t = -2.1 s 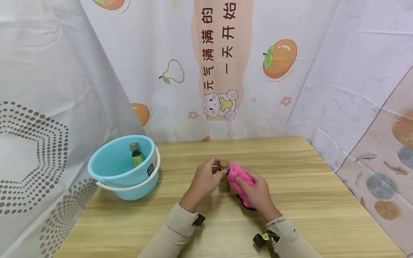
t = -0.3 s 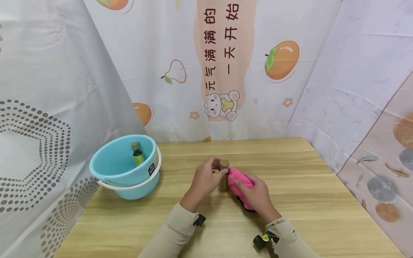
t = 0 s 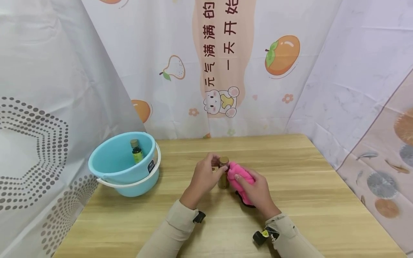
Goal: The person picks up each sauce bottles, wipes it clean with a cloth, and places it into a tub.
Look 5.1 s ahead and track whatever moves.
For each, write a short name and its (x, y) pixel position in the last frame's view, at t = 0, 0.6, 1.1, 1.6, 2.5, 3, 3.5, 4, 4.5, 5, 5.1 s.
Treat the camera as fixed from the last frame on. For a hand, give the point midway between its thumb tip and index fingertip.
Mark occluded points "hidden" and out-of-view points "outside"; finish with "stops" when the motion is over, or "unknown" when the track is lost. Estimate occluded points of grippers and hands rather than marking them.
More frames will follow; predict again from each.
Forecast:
right hand: (236, 173) (239, 170) (235, 175) (234, 179) (235, 176) (237, 172) (239, 170) (235, 176) (233, 180) stops

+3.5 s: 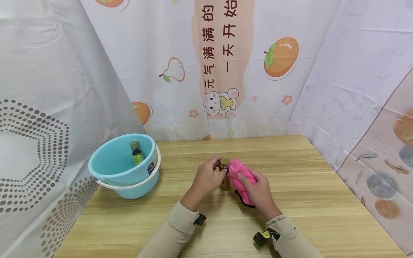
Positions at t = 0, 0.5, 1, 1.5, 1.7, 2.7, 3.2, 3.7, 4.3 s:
brown sauce bottle with gold cap: (225, 175) (223, 175) (222, 176) (222, 176) (222, 176) (212, 159) (197, 146) (182, 139) (154, 128)
pink cloth: (241, 180) (239, 184) (239, 187) (239, 188) (239, 189) (237, 186) stops
left hand: (225, 165) (225, 166) (225, 166) (223, 165) (224, 166) (213, 150) (198, 135) (181, 123) (150, 111)
right hand: (239, 172) (235, 177) (233, 182) (234, 183) (233, 183) (233, 178) stops

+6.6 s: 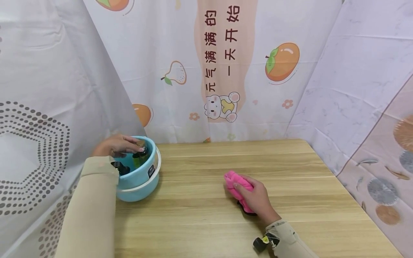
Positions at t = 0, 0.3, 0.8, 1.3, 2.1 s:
pink cloth: (239, 188) (239, 189) (241, 188) (242, 186) (252, 176)
left hand: (140, 148) (141, 151) (143, 155) (143, 152) (161, 129)
right hand: (234, 182) (235, 182) (237, 181) (239, 179) (250, 168)

